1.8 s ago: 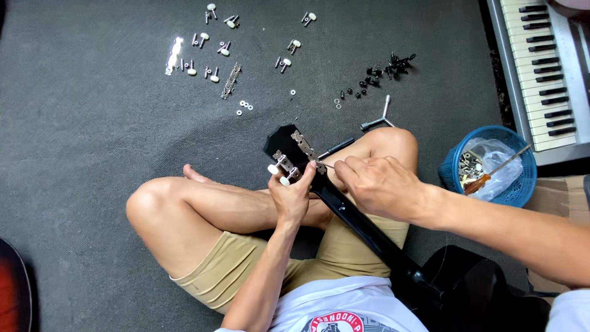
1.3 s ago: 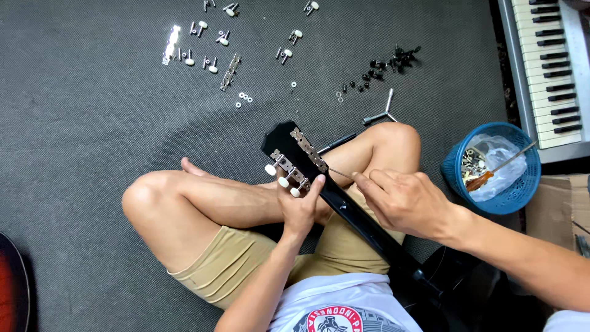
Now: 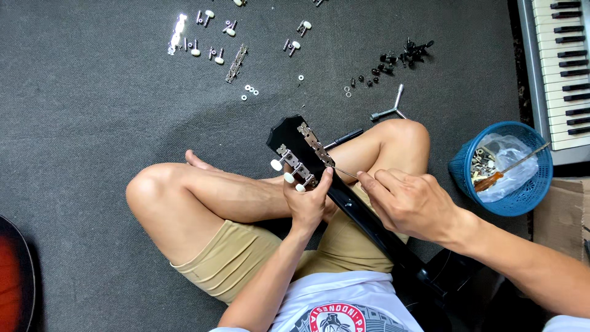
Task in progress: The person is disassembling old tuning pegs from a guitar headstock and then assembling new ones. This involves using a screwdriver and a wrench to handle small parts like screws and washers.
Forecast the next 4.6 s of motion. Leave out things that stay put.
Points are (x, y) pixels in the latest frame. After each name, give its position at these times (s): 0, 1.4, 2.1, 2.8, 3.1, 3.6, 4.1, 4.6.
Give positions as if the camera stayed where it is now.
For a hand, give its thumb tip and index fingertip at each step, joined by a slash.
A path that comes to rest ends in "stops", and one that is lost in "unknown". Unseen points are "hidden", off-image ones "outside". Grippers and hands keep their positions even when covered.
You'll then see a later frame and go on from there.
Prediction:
small red-handled screwdriver: (353, 176) (353, 173) (350, 171) (355, 170) (348, 176) (346, 175) (345, 175) (359, 158)
left hand: (333, 167)/(306, 154) (332, 170)/(307, 157) (333, 170)/(307, 157) (334, 173)/(305, 157) (333, 174)/(304, 157) (336, 174)/(307, 159) (337, 171)/(306, 158) (347, 157)/(319, 142)
right hand: (372, 188)/(364, 180) (365, 179)/(368, 181) (358, 171)/(366, 177) (366, 171)/(369, 174) (374, 187)/(367, 182) (372, 191)/(362, 181) (376, 191)/(360, 184) (388, 171)/(376, 166)

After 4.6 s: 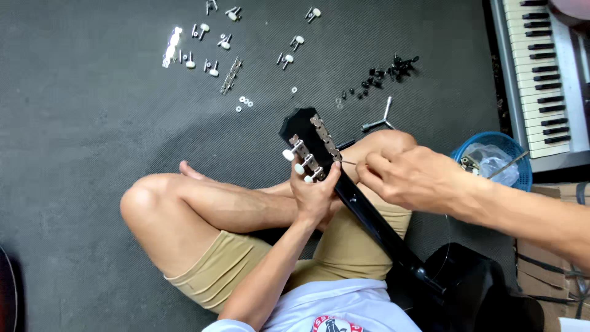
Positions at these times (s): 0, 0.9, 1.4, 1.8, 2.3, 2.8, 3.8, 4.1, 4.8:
small red-handled screwdriver: (354, 164) (344, 162) (347, 162) (348, 163) (348, 163) (342, 165) (341, 151) (339, 150) (336, 150)
left hand: (342, 164)/(314, 150) (340, 161)/(325, 157) (339, 160)/(324, 158) (339, 159)/(322, 158) (342, 160)/(326, 158) (339, 162)/(323, 157) (332, 148)/(320, 151) (330, 148)/(320, 153) (329, 154)/(320, 160)
right hand: (382, 176)/(370, 171) (369, 172)/(348, 160) (361, 173)/(356, 169) (354, 163)/(348, 158) (373, 174)/(360, 166) (359, 180)/(355, 169) (360, 160)/(353, 154) (365, 166)/(350, 156) (358, 166)/(352, 157)

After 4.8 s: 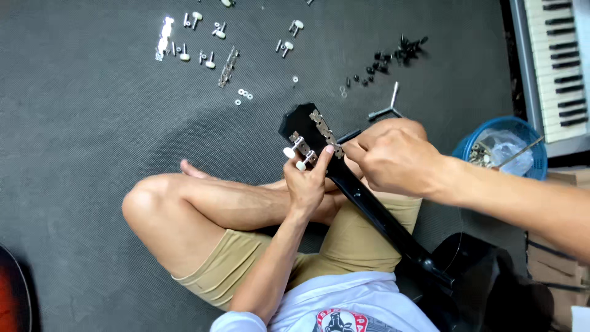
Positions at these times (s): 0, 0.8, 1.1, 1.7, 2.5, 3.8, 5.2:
small red-handled screwdriver: (341, 146) (343, 117) (340, 118) (339, 120) (338, 122) (345, 124) (347, 122)
left hand: (333, 149)/(324, 156) (313, 123)/(306, 117) (313, 123)/(306, 116) (314, 123)/(307, 117) (314, 117)/(308, 105) (315, 117)/(308, 108) (311, 118)/(307, 102)
right hand: (365, 161)/(358, 153) (360, 124)/(360, 128) (356, 125)/(360, 129) (356, 127)/(360, 132) (358, 131)/(359, 127) (358, 128)/(366, 125) (354, 128)/(363, 125)

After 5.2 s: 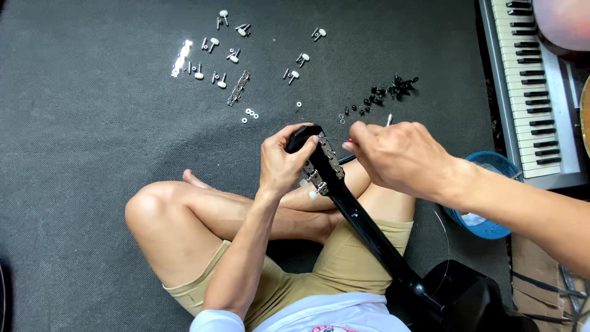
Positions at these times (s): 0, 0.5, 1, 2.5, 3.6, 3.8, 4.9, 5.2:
small red-handled screwdriver: (349, 141) (345, 142) (344, 141) (337, 141) (336, 141) (351, 143) (336, 137) (368, 100)
right hand: (355, 146)/(364, 144) (355, 146)/(361, 145) (365, 151)/(362, 150) (364, 150)/(362, 150) (345, 141)/(343, 152) (348, 145)/(347, 150) (361, 153)/(351, 143) (371, 109)/(370, 108)

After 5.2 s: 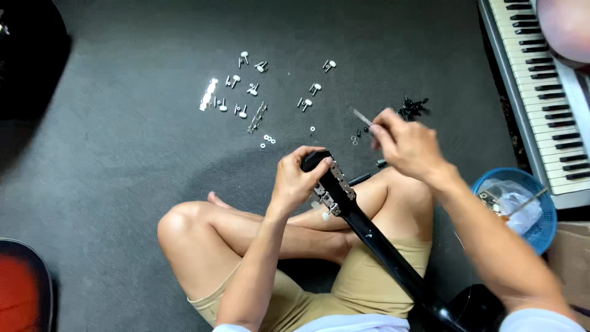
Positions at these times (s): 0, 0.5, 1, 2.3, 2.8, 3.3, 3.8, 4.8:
black acoustic guitar: (404, 275) (327, 177) stops
small red-handled screwdriver: (371, 124) (325, 163) hidden (340, 170) stops
left hand: (329, 161)/(325, 150) (320, 229)/(312, 235) (265, 215)/(251, 212) (257, 223)/(245, 210) (259, 188)/(250, 198) (271, 179)/(264, 187) (275, 170)/(269, 179) (279, 163)/(274, 173)
right hand: (373, 132)/(373, 132) (326, 168)/(328, 169) (335, 168)/(328, 168) (317, 122)/(307, 98) (317, 112)/(308, 96) (307, 106)/(309, 96) (311, 110)/(316, 109) (306, 106)/(300, 101)

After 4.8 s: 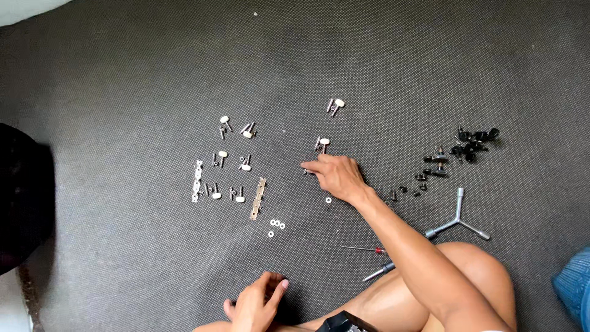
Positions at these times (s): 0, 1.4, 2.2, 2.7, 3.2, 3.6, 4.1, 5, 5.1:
black acoustic guitar: (346, 324) (346, 324) (346, 324) (346, 324) (346, 324) (346, 324) (346, 324) outside outside
tuning peg with white knob: hidden (316, 172) (369, 213) (376, 212) (386, 249) (399, 291) (397, 255) outside outside
metal tuner post with gear: (305, 170) (311, 174) (363, 216) (364, 222) (374, 245) stops
left hand: (286, 281)/(284, 285) (286, 283)/(284, 287) (288, 324)/(283, 309) (262, 311)/(265, 323) (278, 315)/(273, 322) outside outside outside outside
right hand: (311, 170)/(302, 164) (310, 174)/(313, 170) (363, 216)/(365, 208) (364, 221)/(368, 206) (413, 272)/(407, 269) (401, 293)/(395, 282) (400, 254)/(398, 252) outside outside

